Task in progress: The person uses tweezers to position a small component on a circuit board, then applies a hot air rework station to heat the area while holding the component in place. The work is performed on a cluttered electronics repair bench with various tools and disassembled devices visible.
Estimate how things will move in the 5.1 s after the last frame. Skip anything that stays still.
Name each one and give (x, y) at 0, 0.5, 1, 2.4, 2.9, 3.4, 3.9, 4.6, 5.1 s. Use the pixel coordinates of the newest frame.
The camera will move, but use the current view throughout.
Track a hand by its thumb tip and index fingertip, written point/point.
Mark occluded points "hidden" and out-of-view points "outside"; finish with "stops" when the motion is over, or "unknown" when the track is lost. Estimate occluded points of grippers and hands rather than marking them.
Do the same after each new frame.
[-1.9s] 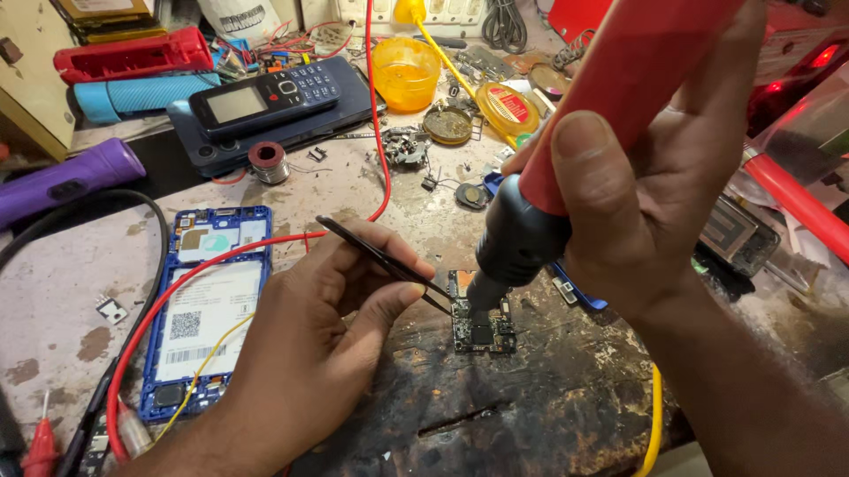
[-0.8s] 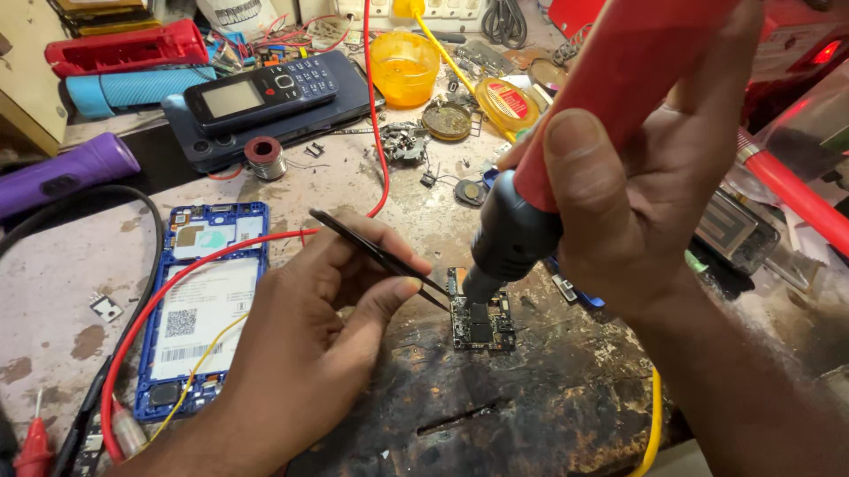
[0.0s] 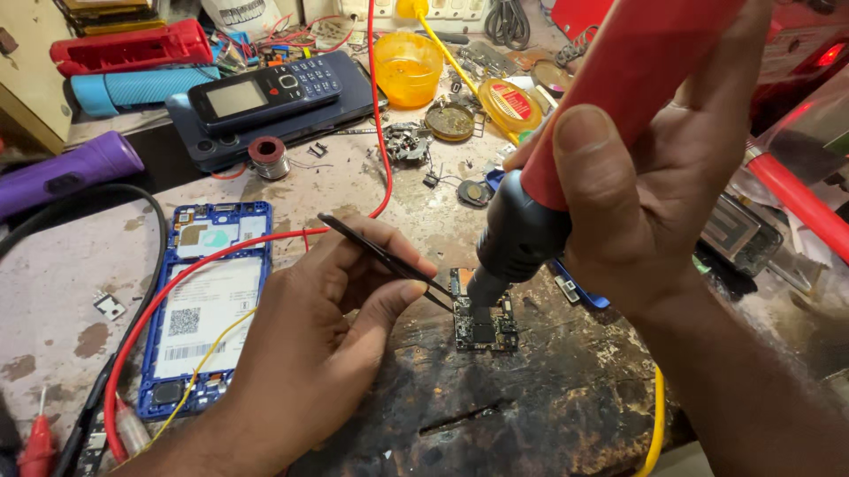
red and black hot air gun: (574, 158) (574, 156) (570, 156) (567, 153) (570, 160) (570, 160) (563, 163) (560, 165) (556, 168)
right hand: (586, 128)/outside (586, 134)/outside (585, 126)/(686, 0) (578, 127)/(661, 15) (580, 125)/(628, 34) (590, 135)/(647, 31) (585, 138)/(638, 41) (581, 136)/(640, 40) (577, 139)/(636, 34)

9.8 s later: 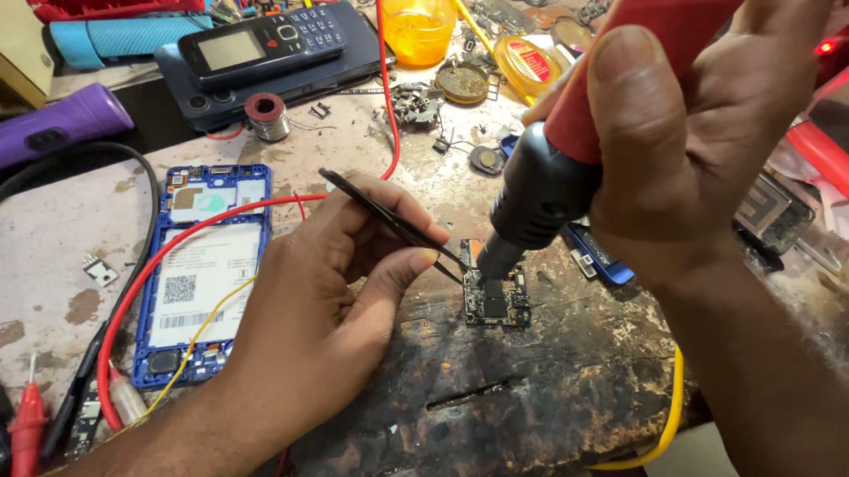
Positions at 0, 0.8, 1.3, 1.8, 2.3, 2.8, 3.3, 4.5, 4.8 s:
right hand: (634, 89)/outside (632, 89)/outside (630, 84)/outside (629, 83)/outside (626, 78)/(662, 30) (631, 69)/(639, 80) (631, 54)/(622, 126) (640, 68)/(623, 134) (639, 62)/(621, 133)

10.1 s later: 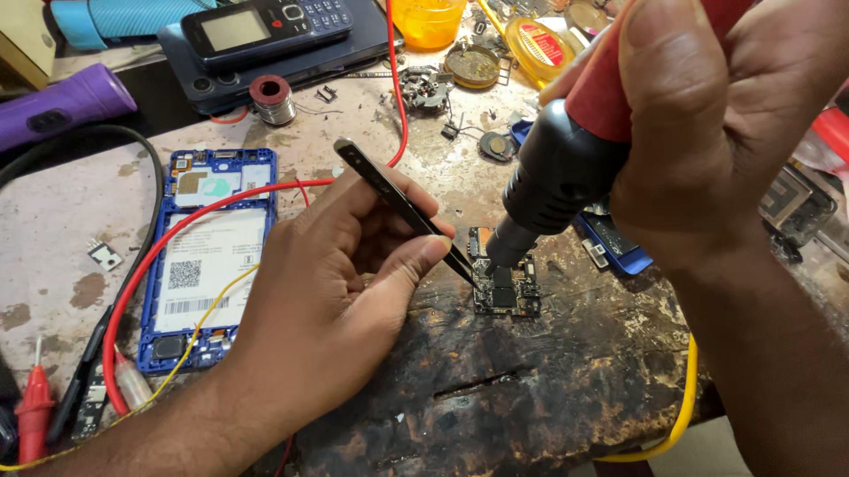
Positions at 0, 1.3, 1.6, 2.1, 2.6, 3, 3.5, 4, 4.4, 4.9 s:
right hand: (663, 45)/(647, 109) (664, 40)/(644, 116) (664, 39)/(643, 119) (661, 15)/(637, 95) (673, 29)/(641, 105) (662, 25)/(643, 96) (668, 18)/(638, 94) (666, 17)/(640, 107) (670, 19)/(639, 110) (666, 16)/(630, 108)

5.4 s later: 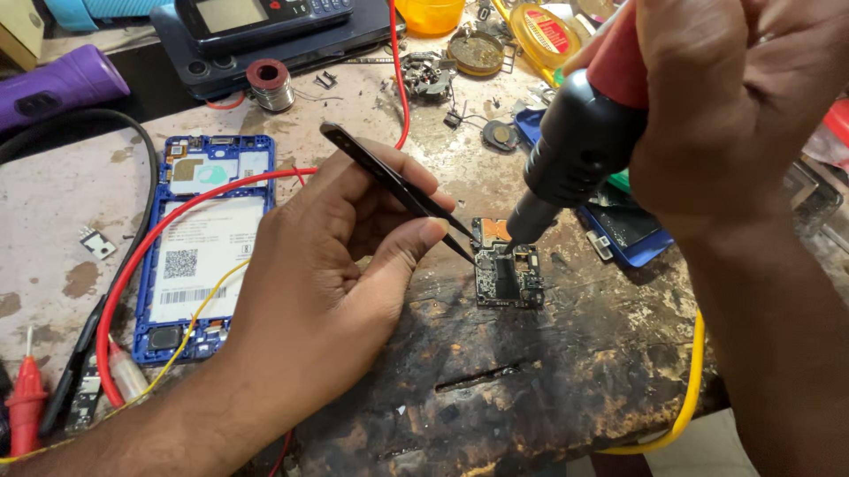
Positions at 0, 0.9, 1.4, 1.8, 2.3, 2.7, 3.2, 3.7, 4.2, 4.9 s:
red and black hot air gun: (622, 76) (624, 77) (616, 78) (613, 79) (618, 75) (619, 74) (616, 78) (614, 80) (608, 85) (603, 88)
right hand: outside/(637, 99) (684, 15)/(638, 98) (679, 19)/(633, 109) (677, 18)/(632, 108) (683, 26)/(630, 109) (684, 29)/(632, 107) (675, 24)/(629, 103) (670, 29)/(631, 103) (666, 28)/(628, 103) (657, 24)/(629, 101)

